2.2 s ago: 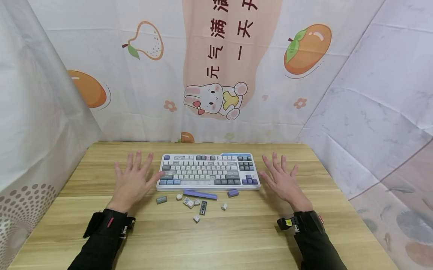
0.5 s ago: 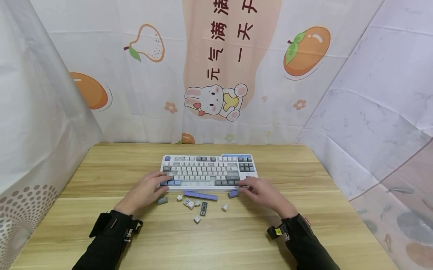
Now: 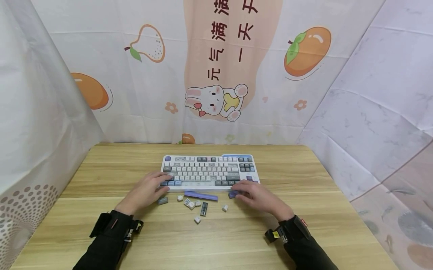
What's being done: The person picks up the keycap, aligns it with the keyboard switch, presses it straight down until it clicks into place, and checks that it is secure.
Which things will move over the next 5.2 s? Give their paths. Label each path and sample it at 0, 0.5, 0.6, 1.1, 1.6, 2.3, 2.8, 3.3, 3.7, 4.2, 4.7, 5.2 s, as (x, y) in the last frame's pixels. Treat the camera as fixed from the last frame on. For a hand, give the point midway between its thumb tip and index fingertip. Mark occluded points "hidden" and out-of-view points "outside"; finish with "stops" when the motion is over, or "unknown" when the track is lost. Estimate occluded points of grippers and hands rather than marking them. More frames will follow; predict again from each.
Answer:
small purple keycap: (233, 194) (233, 195) (233, 195) (234, 199) (238, 198) (240, 198) stops
right hand: (238, 195) (237, 197) (236, 198) (237, 200) (237, 203) (239, 204) (241, 202) (246, 198) stops

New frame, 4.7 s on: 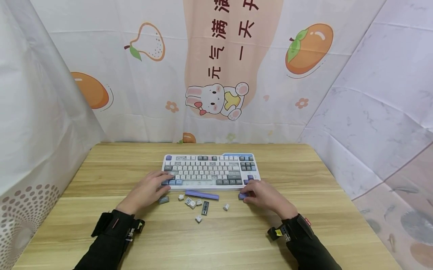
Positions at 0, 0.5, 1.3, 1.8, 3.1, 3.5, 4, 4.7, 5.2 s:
small purple keycap: (243, 197) (243, 197) (243, 175) (238, 157) (234, 163) stops
right hand: (246, 200) (245, 200) (245, 178) (240, 159) (236, 164) stops

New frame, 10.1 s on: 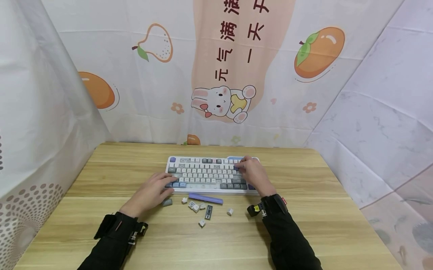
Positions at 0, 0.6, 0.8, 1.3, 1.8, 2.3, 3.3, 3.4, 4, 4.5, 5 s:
right hand: (241, 169) (241, 169) (241, 168) (241, 168) (242, 168) (242, 168) (234, 172) (230, 175) (214, 201) (210, 216) (212, 220)

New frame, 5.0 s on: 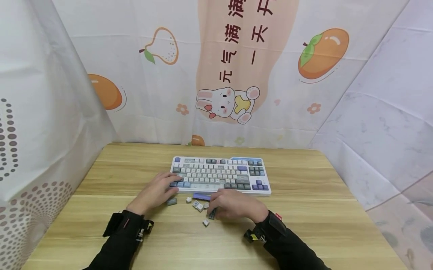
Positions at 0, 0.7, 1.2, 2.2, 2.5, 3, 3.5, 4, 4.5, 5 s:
right hand: (215, 219) (218, 216) (218, 215) (218, 209) (217, 205) (218, 205) (218, 208) (217, 208) (217, 209) (220, 215)

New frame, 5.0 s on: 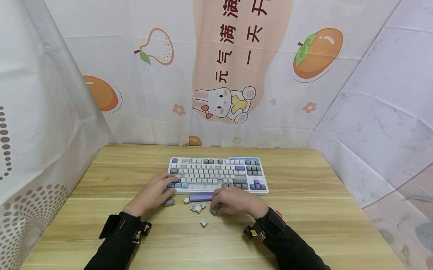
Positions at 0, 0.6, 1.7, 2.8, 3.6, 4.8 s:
long dark gray keycap: (216, 209) (216, 210) (216, 209) (237, 173) (242, 174) hidden
right hand: (217, 215) (218, 215) (217, 214) (238, 180) (243, 178) unknown

